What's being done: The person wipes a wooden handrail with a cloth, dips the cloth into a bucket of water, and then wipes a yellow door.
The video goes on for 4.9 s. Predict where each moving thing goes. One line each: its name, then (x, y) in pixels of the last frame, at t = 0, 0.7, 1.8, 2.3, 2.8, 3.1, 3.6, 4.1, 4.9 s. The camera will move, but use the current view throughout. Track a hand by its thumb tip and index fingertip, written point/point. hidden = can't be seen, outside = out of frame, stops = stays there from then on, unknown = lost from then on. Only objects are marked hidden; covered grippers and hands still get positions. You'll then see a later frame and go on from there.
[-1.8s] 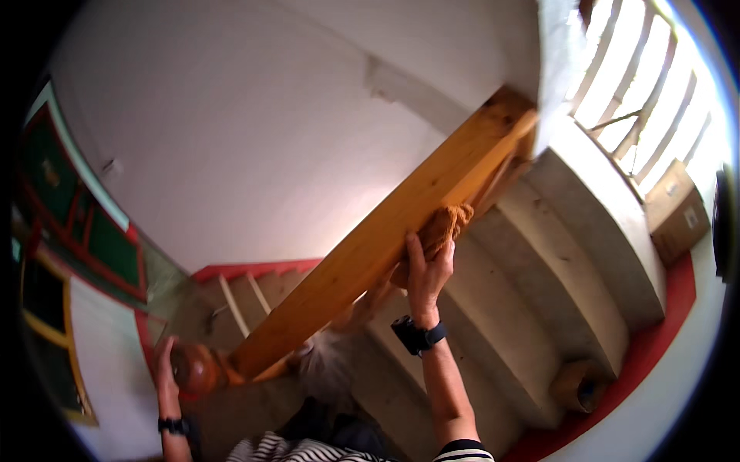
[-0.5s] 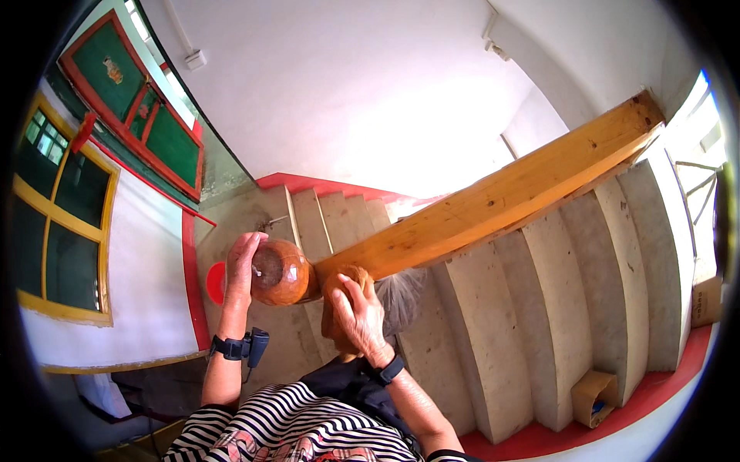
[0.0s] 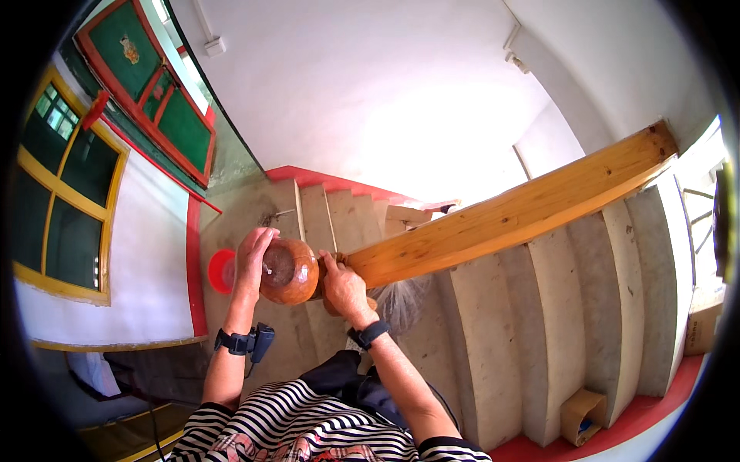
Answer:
orange cloth: (332, 283) (340, 261) (518, 241) (498, 263) (650, 206) (627, 180) (511, 246) (497, 332) (598, 166)
left hand: (267, 232)/(276, 235) (269, 230)/(278, 232) (261, 239)/(270, 236) (446, 183)/(441, 164) (474, 182)/(466, 190) (479, 181)/(472, 190) (469, 176)/(462, 189) (482, 183)/(474, 190) (486, 188)/(482, 192)
right hand: (328, 274)/(325, 252) (334, 274)/(342, 239) (517, 257)/(544, 229) (506, 274)/(515, 259) (663, 221)/(666, 213) (622, 183)/(631, 186) (517, 251)/(511, 246) (507, 330)/(509, 308) (629, 172)/(635, 164)

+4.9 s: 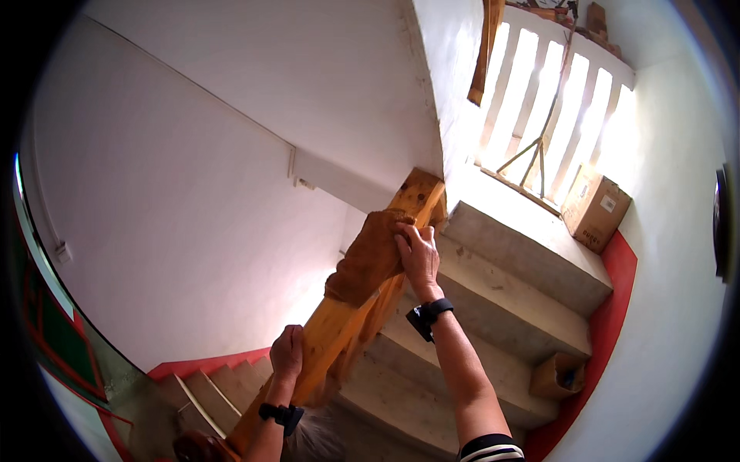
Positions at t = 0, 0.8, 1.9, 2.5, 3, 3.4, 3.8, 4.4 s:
orange cloth: (370, 254) (402, 383) (435, 437) (450, 429) hidden hidden hidden hidden
left hand: (297, 327)/(299, 330) (294, 322)/(295, 326) (294, 319)/(295, 322) (295, 333)/(290, 333) (262, 361)/(253, 354) (284, 407)/(260, 388) (274, 407)/(255, 392) (272, 416)/(252, 401)
right hand: (398, 238)/(402, 227) (435, 373)/(415, 365) (462, 435)/(433, 426) (479, 436)/(453, 431) (518, 447)/(496, 446) (513, 446)/(499, 446) (514, 441)/(492, 438) (514, 437)/(497, 439)

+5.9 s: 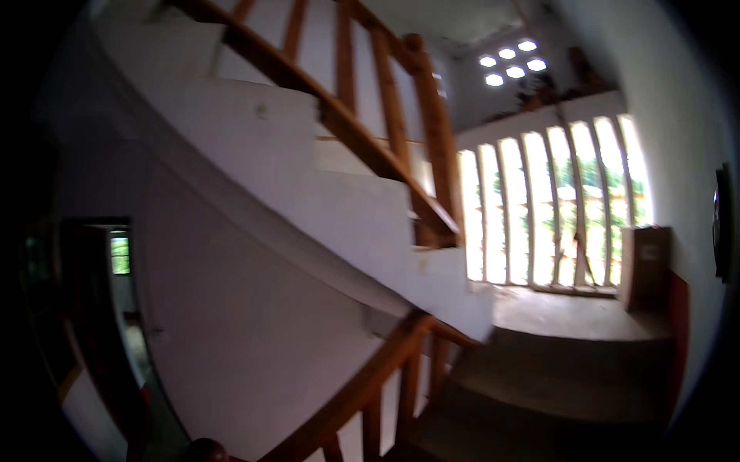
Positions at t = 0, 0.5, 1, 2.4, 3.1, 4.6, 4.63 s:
left hand: outside/(241, 455) outside unknown

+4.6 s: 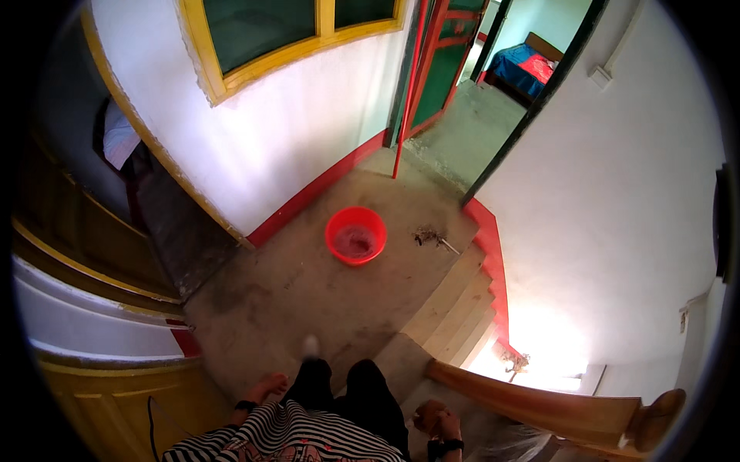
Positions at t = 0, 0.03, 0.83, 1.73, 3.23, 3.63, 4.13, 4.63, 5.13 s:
orange cloth: (429, 416) (429, 410) (374, 234) (374, 227) (373, 226) (371, 236) (355, 294) (298, 326) (256, 315)
red plastic bucket: (355, 236) (355, 236) (355, 236) (355, 236) (363, 232) (364, 241) (343, 293) (286, 328) (249, 324)
left hand: (288, 377)/(289, 379) (287, 373)/(287, 376) (275, 289)/(274, 293) (291, 264)/(286, 267) (290, 203)/(290, 207) (286, 197)/(285, 201) (292, 184)/(290, 188) (328, 159)/(319, 157) (435, 210)/(432, 211)
right hand: (436, 411)/(436, 410) (435, 407)/(434, 406) (370, 233)/(374, 231) (394, 246)/(395, 248) (360, 228)/(356, 228) (365, 246)/(360, 248) (339, 298)/(333, 298) (260, 344)/(253, 333) (209, 314)/(208, 302)

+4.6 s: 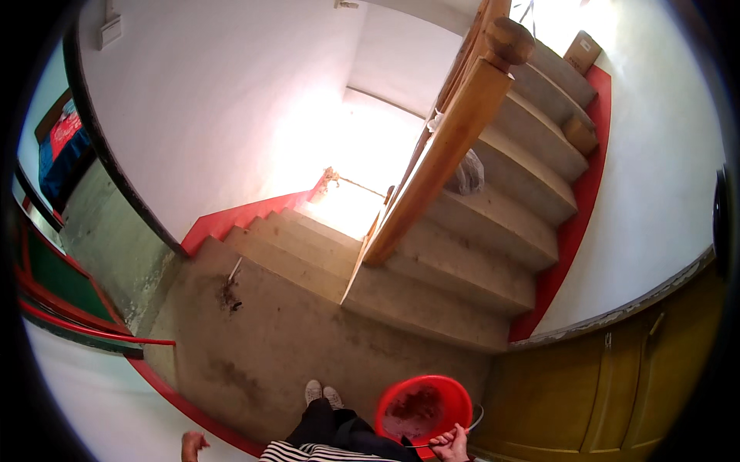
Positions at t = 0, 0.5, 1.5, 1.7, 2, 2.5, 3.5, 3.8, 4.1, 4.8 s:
orange cloth: (416, 405) (416, 441) (431, 451) (457, 440) (506, 399) (524, 359) (533, 267) (532, 269) (532, 269) (548, 265)
red plastic bucket: (423, 413) (429, 441) (444, 447) (472, 440) (521, 405) (548, 355) (558, 254) (546, 266) (536, 276) (536, 276)
left hand: (202, 435)/(205, 446) (229, 302)/(229, 305) (421, 192)/(396, 160) (382, 163)/(370, 154) unknown
right hand: (457, 423)/(453, 434) outside outside outside (523, 437)/(520, 440) (559, 377)/(560, 380) (569, 263)/(570, 269) (571, 284)/(569, 287) (544, 291)/(547, 283) (553, 263)/(550, 263)

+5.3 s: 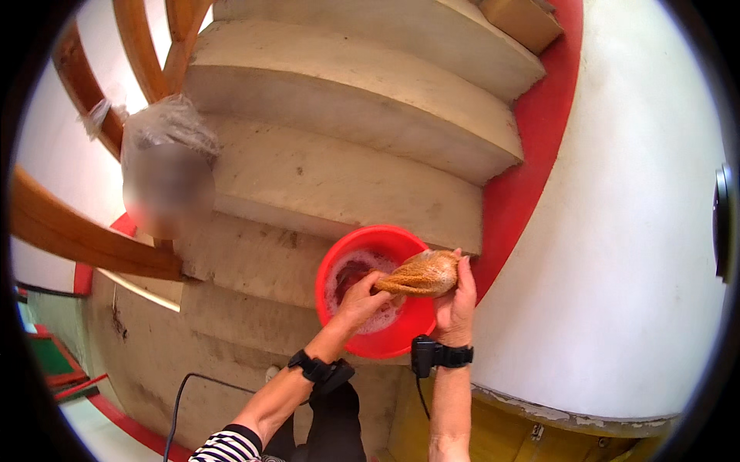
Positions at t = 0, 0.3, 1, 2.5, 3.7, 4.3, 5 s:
orange cloth: (421, 275) (400, 289) (395, 290) (378, 315) (385, 304) (387, 271) (409, 304)
left hand: (391, 293)/(389, 285) (374, 304)/(374, 298) (379, 301)/(375, 310) (368, 321)/(374, 317) (381, 373)/(378, 362) (391, 393)/(386, 386) (399, 431)/(390, 405)
right hand: (465, 260)/(450, 252) (441, 278)/(434, 267) (415, 277)/(391, 269) (397, 319)/(382, 306) (401, 291)/(398, 286) (381, 299)/(395, 275) (435, 295)/(423, 281)

